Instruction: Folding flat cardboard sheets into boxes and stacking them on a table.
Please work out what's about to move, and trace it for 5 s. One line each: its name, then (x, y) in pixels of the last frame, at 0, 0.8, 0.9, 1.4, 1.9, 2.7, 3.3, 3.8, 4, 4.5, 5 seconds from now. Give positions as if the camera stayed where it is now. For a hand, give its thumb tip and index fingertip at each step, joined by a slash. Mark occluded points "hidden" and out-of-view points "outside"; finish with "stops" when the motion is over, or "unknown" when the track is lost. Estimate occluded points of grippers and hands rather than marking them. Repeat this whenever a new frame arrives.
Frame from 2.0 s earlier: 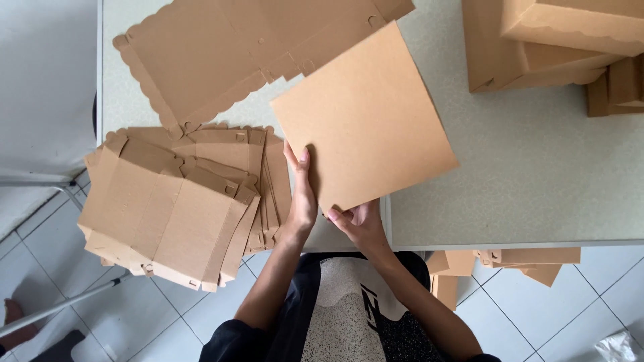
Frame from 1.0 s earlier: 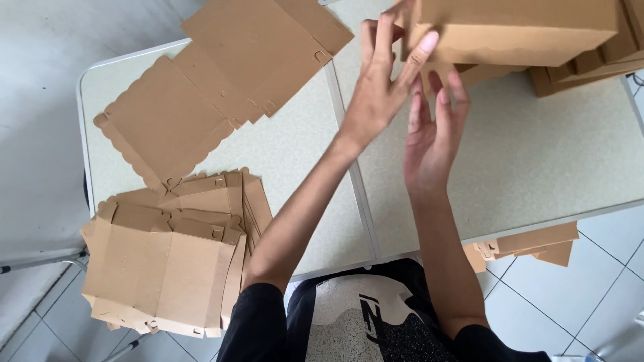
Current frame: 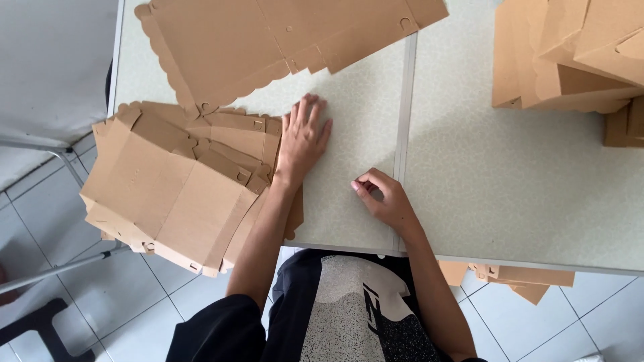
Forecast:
flat die-cut cardboard box blank: (169, 196) (178, 192) (190, 188) (199, 184) (209, 178) (362, 164) (412, 143) (419, 144) (418, 145) (413, 143) (453, 126)
flat die-cut cardboard box blank: hidden hidden hidden hidden hidden (213, 197) (223, 191) (233, 185) (234, 181) (242, 175) (320, 146)
left hand: (330, 121)/(324, 105) (311, 179)/(270, 143) (312, 168)/(278, 134) (293, 182)/(263, 141) (278, 174)/(286, 148) (332, 191)/(313, 161) (323, 196)/(308, 159) (288, 215)/(305, 152) (287, 206)/(309, 144) (300, 171)/(304, 148) (379, 136)/(371, 124)
right hand: (352, 186)/(354, 189) (351, 190)/(352, 189) (351, 189)/(352, 188) (351, 190)/(352, 191) (351, 190)/(352, 190) (397, 173)/(412, 163) (474, 171)/(460, 156) (468, 176)/(458, 161) (466, 177)/(457, 160) (451, 178)/(455, 165) (445, 244)/(444, 186)

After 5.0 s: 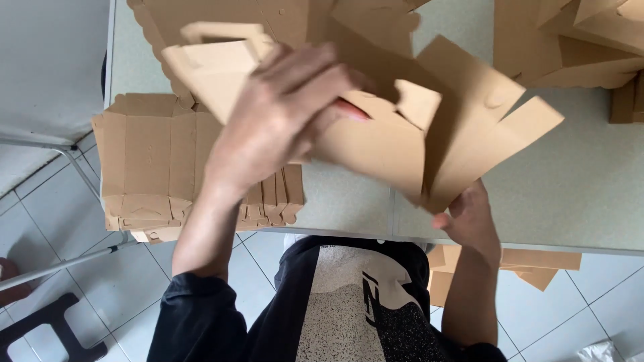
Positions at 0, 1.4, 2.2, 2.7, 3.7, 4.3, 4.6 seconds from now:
flat die-cut cardboard box blank: (448, 101) (341, 106) (373, 125) (264, 74) (268, 85) stops
flat die-cut cardboard box blank: (307, 116) (393, 81) (380, 132) (402, 117) (399, 113) (392, 111) (382, 112)
left hand: (368, 104)/(360, 93) (302, 113)/(296, 84) (333, 142)/(322, 136) (250, 108)/(223, 91) (387, 173)/(361, 131) (357, 169)/(366, 138) (349, 161)/(351, 138)
right hand: (442, 223)/(441, 166) (396, 156)/(401, 130) (437, 139)/(448, 120) (446, 147)/(467, 124) (445, 146)/(456, 115) (377, 155)/(402, 116) (373, 157)/(395, 116)

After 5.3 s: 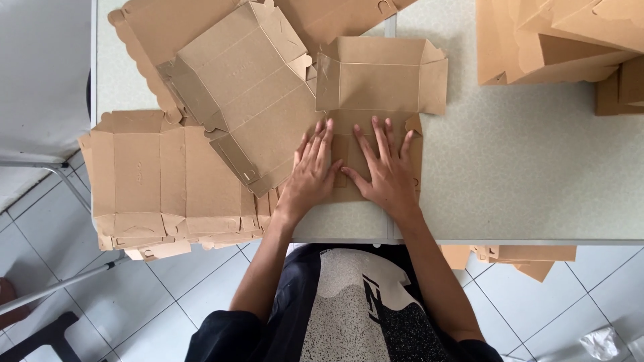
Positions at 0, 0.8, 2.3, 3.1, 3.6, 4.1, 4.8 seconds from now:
left hand: (345, 163)/(332, 123) (342, 162)/(344, 132) (336, 170)/(343, 139) (336, 175)/(342, 145) (340, 195)/(348, 183) (339, 185)/(341, 154) (334, 182)/(340, 154)
right hand: (340, 173)/(354, 128) (347, 158)/(347, 126) (347, 163)/(350, 126) (344, 166)/(353, 123) (343, 163)/(348, 124) (341, 178)/(345, 147) (341, 196)/(347, 155)

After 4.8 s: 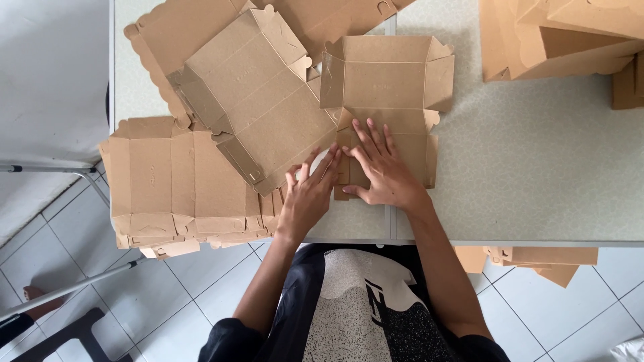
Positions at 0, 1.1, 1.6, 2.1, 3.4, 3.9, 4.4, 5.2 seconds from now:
flat die-cut cardboard box blank: (385, 117) (382, 117) (384, 117) (403, 164) (412, 191) (407, 191) (398, 169) (390, 168)
left hand: (335, 181)/(341, 153) (340, 146)/(350, 115) (332, 192)/(342, 160) (320, 174)/(337, 155) (352, 168)/(340, 152) (352, 163)/(337, 148) (341, 162)/(337, 132) (342, 165)/(338, 139)
right hand: (343, 195)/(348, 154) (344, 195)/(353, 155) (346, 198)/(352, 154) (333, 205)/(342, 162) (390, 164)/(397, 150) (394, 161)/(403, 145) (380, 149)/(373, 132) (325, 131)/(345, 114)

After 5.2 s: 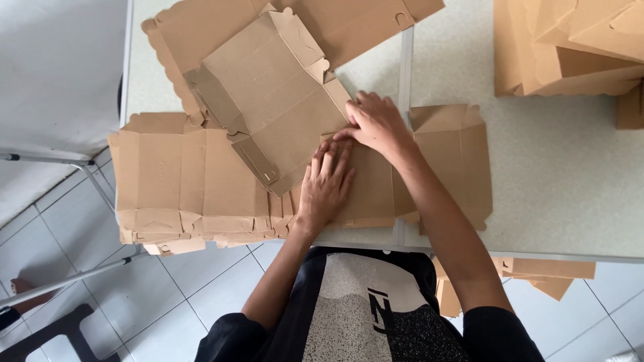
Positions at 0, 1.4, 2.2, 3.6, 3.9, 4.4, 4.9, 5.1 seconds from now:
flat die-cut cardboard box blank: (401, 176) (388, 182) (375, 186) (372, 186) (372, 186) (375, 187) (359, 180) (360, 189)
left hand: (354, 171)/(351, 145) (360, 162)/(363, 139) (369, 171)/(380, 142) (359, 173)/(388, 154) (360, 173)/(389, 153) (356, 169)/(381, 154) (405, 154)/(397, 149) (417, 158)/(402, 151)
right hand: (337, 136)/(358, 121) (383, 150)/(396, 146) (418, 137)/(425, 143) (415, 145)/(438, 138) (426, 147)/(459, 125) (438, 144)/(444, 148) (443, 139)/(453, 119) (451, 136)/(458, 111)

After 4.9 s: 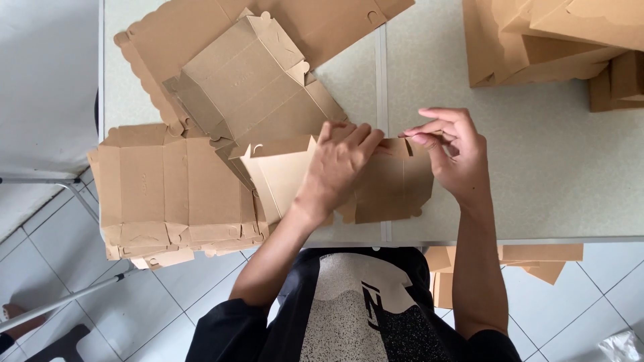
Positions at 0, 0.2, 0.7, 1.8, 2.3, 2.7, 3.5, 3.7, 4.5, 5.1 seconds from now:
flat die-cut cardboard box blank: (340, 179) (340, 188) (361, 193) (382, 181) (382, 187) (383, 186) (383, 185) (384, 184) (385, 182) (393, 189)
left hand: (383, 151)/(376, 146) (393, 154)/(380, 147) (392, 140)/(385, 140) (322, 137)/(332, 135) (333, 159)/(349, 143) (341, 157)/(358, 138) (338, 157)/(358, 139) (338, 157)/(358, 139) (341, 158)/(359, 136) (343, 141)/(344, 120)
right hand: (418, 133)/(426, 113) (423, 130)/(428, 105) (410, 120)/(410, 122) (405, 132)/(384, 112) (371, 155)/(389, 126) (357, 146)/(364, 121) (356, 157)/(370, 127) (385, 139)/(410, 113) (377, 143)/(405, 112) (421, 147)/(433, 117)

